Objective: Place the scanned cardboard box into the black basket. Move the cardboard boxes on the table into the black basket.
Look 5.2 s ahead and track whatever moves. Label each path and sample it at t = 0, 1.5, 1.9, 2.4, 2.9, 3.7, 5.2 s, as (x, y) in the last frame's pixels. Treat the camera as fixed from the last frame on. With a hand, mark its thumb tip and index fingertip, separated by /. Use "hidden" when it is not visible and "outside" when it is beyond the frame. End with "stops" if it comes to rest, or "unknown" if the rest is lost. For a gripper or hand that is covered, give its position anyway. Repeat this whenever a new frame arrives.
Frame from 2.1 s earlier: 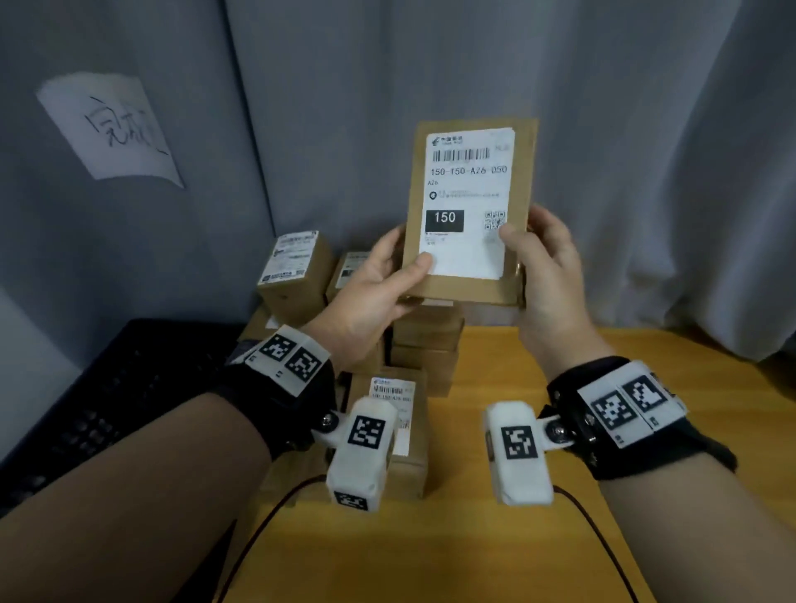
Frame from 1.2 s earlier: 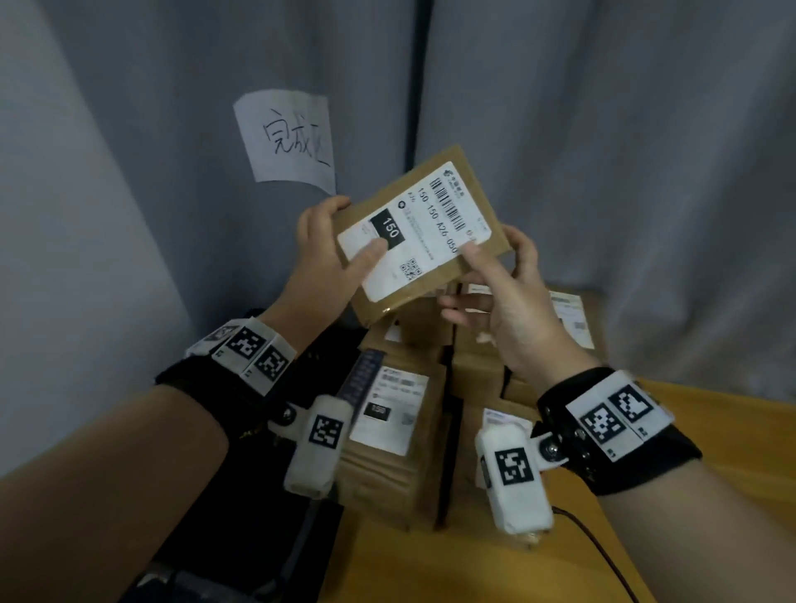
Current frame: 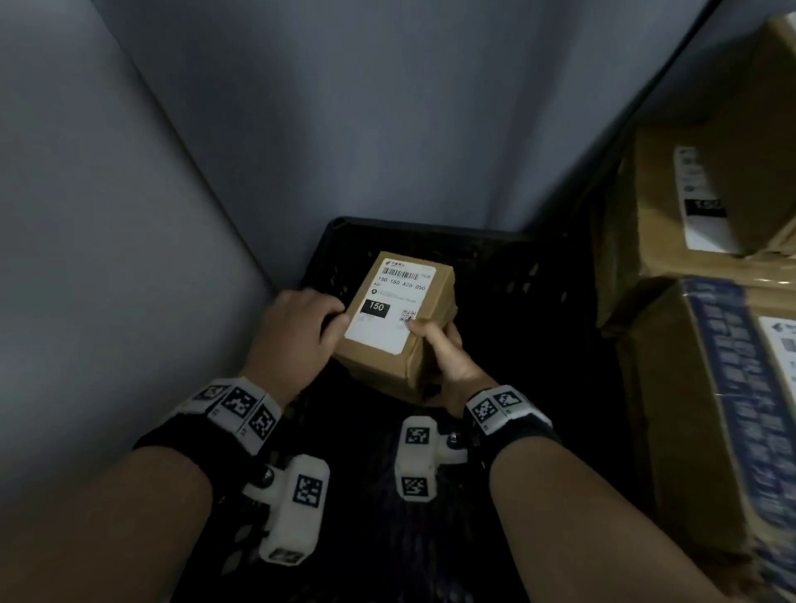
small cardboard box labeled 150: (398, 321) (372, 360) (374, 343) stops
cardboard box with blue tape: (719, 416) (719, 416) (719, 416) (719, 416) (742, 444) (449, 338) (454, 360)
left hand: (350, 319)/(342, 312) (320, 335)/(293, 306) (423, 220)/(395, 180) (736, 283)/(654, 274) outside/(708, 412) (419, 321)/(402, 309) (393, 391)/(392, 349)
right hand: (407, 323)/(433, 317) (395, 344)/(416, 333) (526, 252)/(517, 274) outside outside (472, 361)/(508, 313) (493, 375)/(504, 350)

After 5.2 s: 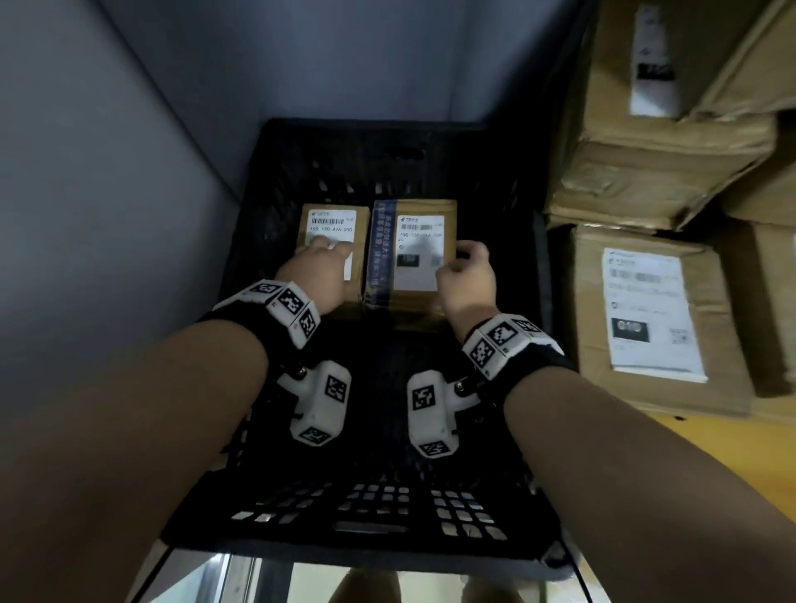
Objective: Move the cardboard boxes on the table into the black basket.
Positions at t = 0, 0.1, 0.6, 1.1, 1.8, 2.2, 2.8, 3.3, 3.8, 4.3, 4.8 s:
HENGPIN cardboard box labeled 010: (653, 317) (653, 317) (653, 317) (653, 317) (680, 326) (747, 312) (530, 280) (372, 357) (348, 369) (332, 369) (330, 371)
left hand: (350, 284)/(350, 245) (367, 265)/(362, 232) (580, 262)/(549, 226) (607, 336)/(595, 359) (664, 323)/(599, 310) (712, 285)/(653, 289) (460, 244)/(451, 267) (274, 288)/(249, 232) (257, 287)/(253, 244) (266, 286)/(254, 247) (273, 298)/(259, 252)
right hand: (446, 266)/(459, 244) (460, 250)/(460, 233) (785, 293)/(752, 275) outside/(747, 316) (782, 329)/(759, 314) outside (613, 279)/(641, 252) (396, 343)/(439, 316) (369, 363)/(399, 328) (359, 358)/(382, 347) (366, 348)/(370, 346)

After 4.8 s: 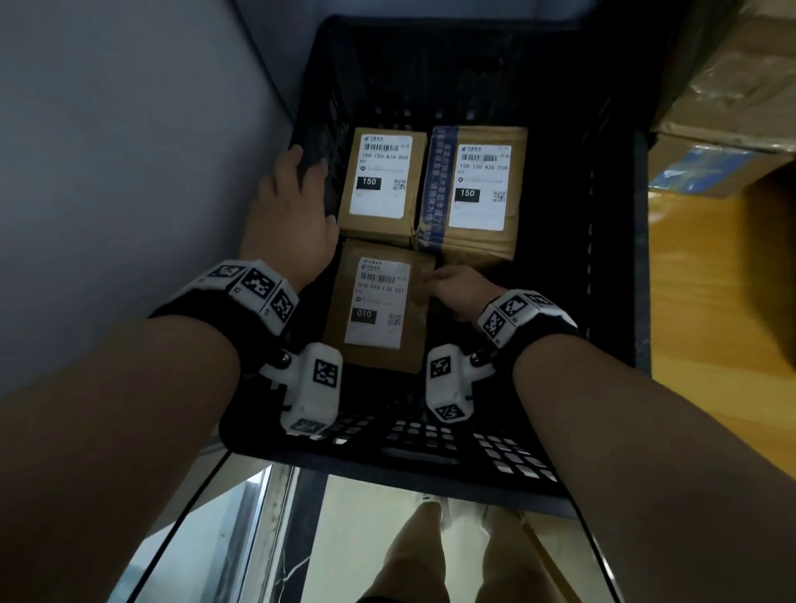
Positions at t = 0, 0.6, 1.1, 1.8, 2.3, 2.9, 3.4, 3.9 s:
medium cardboard box labeled 150: outside outside outside outside outside (628, 239) (491, 292) (482, 327)
left hand: (327, 220)/(314, 170) (597, 90)/outside outside outside outside (573, 225)/(538, 231) (398, 275)/(386, 270) (415, 287)/(405, 284)
right hand: (418, 284)/(421, 284) (792, 94)/(789, 120) outside outside outside (777, 267)/(795, 234) (489, 290)/(568, 258) (483, 319)/(562, 286)

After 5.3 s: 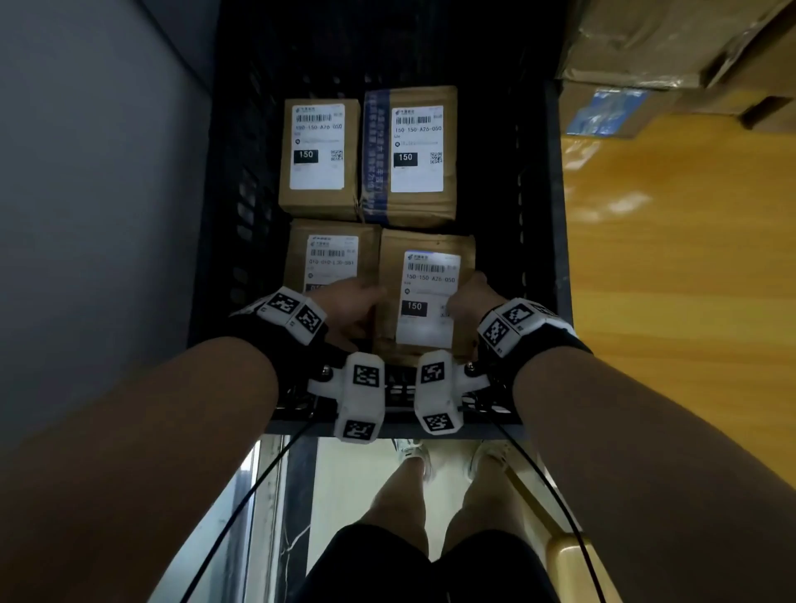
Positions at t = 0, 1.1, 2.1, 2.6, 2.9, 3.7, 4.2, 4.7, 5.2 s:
narrow cardboard box with full-face label: outside outside outside outside outside (299, 227) (293, 225) hidden hidden
left hand: (389, 290)/(384, 306) (482, 67)/(476, 88) outside outside (378, 30)/outside (341, 266)/(288, 205) (324, 296)/(341, 232) (405, 141)/(381, 124) outside
right hand: (455, 295)/(470, 275) (633, 105)/(607, 112) outside outside (650, 43)/(621, 7) (396, 229)/(391, 221) (416, 236)/(416, 228) (506, 142)/(494, 134) outside

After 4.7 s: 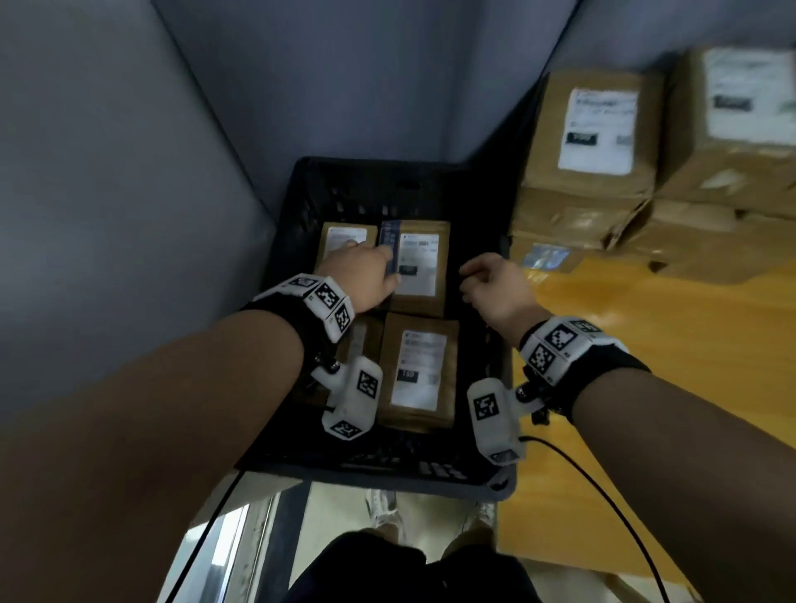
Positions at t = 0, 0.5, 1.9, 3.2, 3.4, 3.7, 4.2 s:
narrow cardboard box with full-face label: hidden hidden (326, 313) (326, 313) (326, 313) (326, 313) (317, 355)
large cardboard box labeled 150: (590, 155) (590, 155) (591, 164) (514, 214) (451, 205) (398, 229) (389, 231)
left hand: (399, 273)/(386, 259) (559, 172)/(515, 167) (562, 198)/(534, 200) (524, 232)/(465, 220) (425, 223)/(417, 216) (349, 221)/(360, 241) (331, 316)/(331, 311)
right hand: (466, 279)/(458, 273) (696, 194)/(681, 186) (659, 197)/(639, 244) (564, 259)/(541, 272) (503, 244)/(488, 251) (425, 245)/(429, 242) (389, 265)/(429, 238)

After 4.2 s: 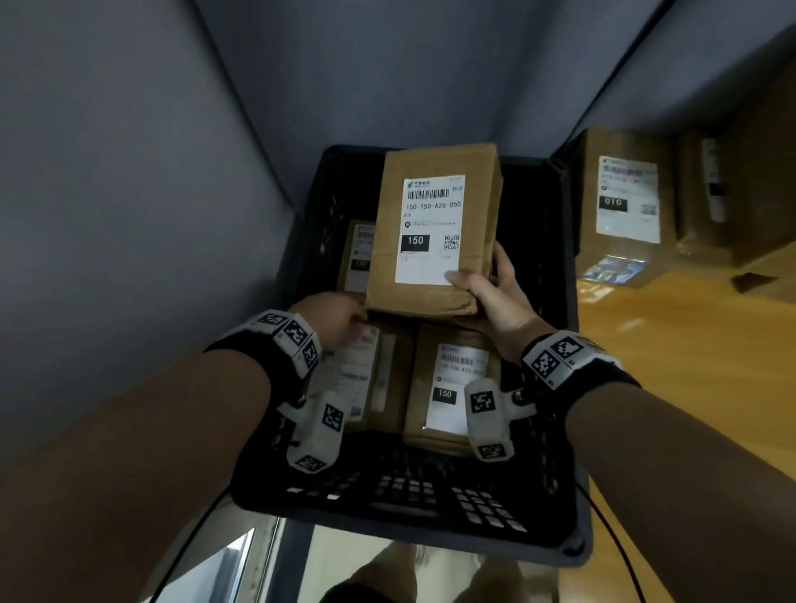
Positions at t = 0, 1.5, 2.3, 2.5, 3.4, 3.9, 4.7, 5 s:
narrow cardboard box with full-face label: (348, 370) (330, 410) (351, 401) (366, 367) hidden hidden hidden hidden
large cardboard box labeled 150: (434, 230) (378, 233) stops
cardboard box labeled 122: outside outside outside outside outside outside outside (693, 128)
left hand: (364, 326)/(363, 319) (345, 289)/(334, 258) (374, 407)/(338, 350) (385, 369)/(352, 320) (484, 274)/(474, 255) outside outside (658, 180)/(632, 162)
right hand: (440, 273)/(480, 240) (403, 281)/(421, 247) (457, 332)/(454, 340) (451, 346)/(449, 349) (581, 272)/(566, 268) outside outside outside

